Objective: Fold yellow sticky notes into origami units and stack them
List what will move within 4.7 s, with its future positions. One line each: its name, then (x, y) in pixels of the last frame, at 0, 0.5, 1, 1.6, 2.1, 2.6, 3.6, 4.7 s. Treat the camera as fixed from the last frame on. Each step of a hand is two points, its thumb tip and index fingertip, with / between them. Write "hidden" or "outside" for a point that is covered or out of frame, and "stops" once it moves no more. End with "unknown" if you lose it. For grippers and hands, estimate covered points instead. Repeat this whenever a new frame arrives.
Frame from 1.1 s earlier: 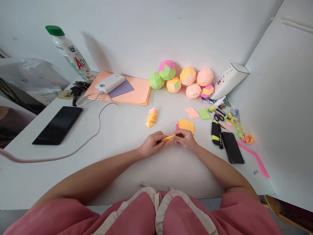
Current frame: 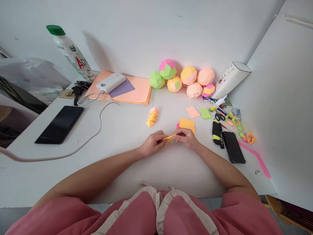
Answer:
right hand: (174, 137)/(175, 137) (175, 137)/(175, 137) (175, 137)/(176, 137) (177, 133)/(176, 133) (172, 139)/(169, 136) (172, 140)/(168, 137) (171, 139)/(169, 137) (171, 139)/(171, 140)

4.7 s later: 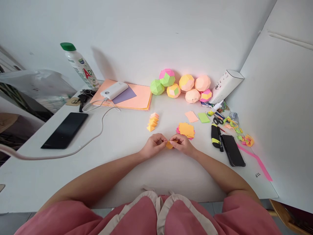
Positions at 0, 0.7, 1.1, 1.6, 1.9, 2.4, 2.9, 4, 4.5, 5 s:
yellow sticky note: (169, 145) (168, 142) (168, 144) (168, 142) (168, 142) (168, 141) (170, 144) (168, 138) (169, 142) (169, 141)
left hand: (166, 142)/(166, 144) (165, 140)/(162, 142) (166, 141)/(164, 143) (163, 137)/(162, 140) (166, 139)/(166, 139) (165, 138)/(166, 136) (168, 145)/(169, 138) (167, 141)/(161, 142) (168, 147)/(170, 142) (167, 144)/(170, 136)
right hand: (171, 143)/(171, 143) (176, 136)/(177, 138) (171, 142)/(170, 144) (174, 138)/(174, 141) (173, 139)/(172, 138) (172, 142)/(170, 136) (172, 140)/(173, 143) (171, 142)/(173, 142) (171, 144)/(176, 146) (172, 143)/(174, 144)

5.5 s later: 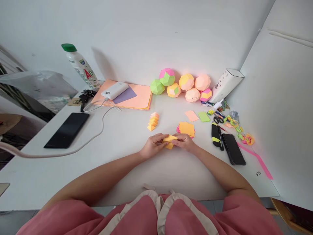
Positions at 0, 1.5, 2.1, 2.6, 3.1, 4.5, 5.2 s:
left hand: (168, 143)/(170, 137) (168, 143)/(168, 145) (167, 143)/(167, 145) (168, 142)/(167, 145) (168, 142)/(168, 140) (169, 141)/(166, 143) (169, 141)/(166, 143)
right hand: (172, 142)/(172, 145) (173, 140)/(173, 140) (174, 140)/(174, 139) (175, 137)/(175, 139) (174, 138)/(171, 139) (171, 142)/(169, 142) (171, 142)/(169, 141)

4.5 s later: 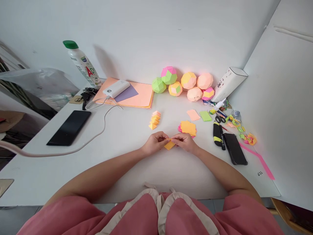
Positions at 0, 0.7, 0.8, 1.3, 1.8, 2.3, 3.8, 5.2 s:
left hand: (171, 140)/(168, 142) (170, 140)/(168, 142) (171, 140)/(167, 142) (170, 140)/(169, 142) (168, 140)/(167, 142) (168, 141)/(167, 141) (167, 136)/(164, 140) (167, 139)/(168, 134)
right hand: (172, 141)/(170, 141) (173, 141)/(171, 140) (172, 141)/(171, 141) (172, 141)/(171, 142) (172, 142)/(171, 143) (173, 140)/(173, 142) (178, 134)/(179, 136) (169, 140)/(173, 143)

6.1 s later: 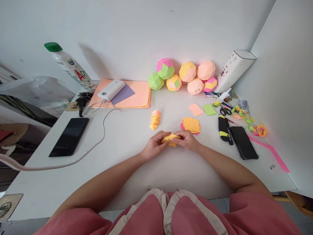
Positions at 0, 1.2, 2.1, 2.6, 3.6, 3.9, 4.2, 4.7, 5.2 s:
left hand: (170, 142)/(172, 134) (170, 141)/(176, 138) (171, 141)/(172, 137) (169, 138)/(168, 135) (170, 138)/(167, 138) (169, 137)/(167, 138) (168, 137)/(166, 138) (169, 138)/(167, 138) (169, 140)/(167, 141)
right hand: (173, 140)/(176, 142) (174, 138)/(174, 137) (172, 139)/(170, 137) (173, 139)/(170, 137) (173, 139)/(169, 139) (172, 140)/(169, 140) (172, 139)/(169, 140) (172, 140)/(170, 140) (172, 140)/(172, 141)

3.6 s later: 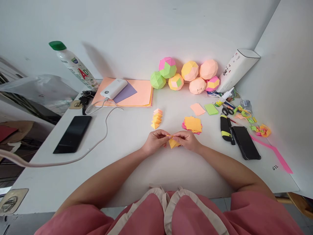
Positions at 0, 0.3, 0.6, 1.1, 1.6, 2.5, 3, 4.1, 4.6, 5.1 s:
left hand: (171, 137)/(169, 137) (171, 136)/(168, 137) (170, 136)/(168, 137) (170, 137)/(169, 137) (171, 139)/(169, 141) (172, 140)/(169, 141) (169, 138)/(167, 140) (168, 132)/(167, 131) (168, 134)/(167, 128) (167, 133)/(167, 128)
right hand: (174, 138)/(171, 138) (174, 139)/(171, 139) (174, 138)/(170, 139) (173, 139)/(172, 139) (173, 140)/(174, 140) (175, 141)/(176, 141) (177, 140)/(179, 139) (178, 132)/(180, 133) (176, 134)/(178, 134) (175, 137)/(176, 136)

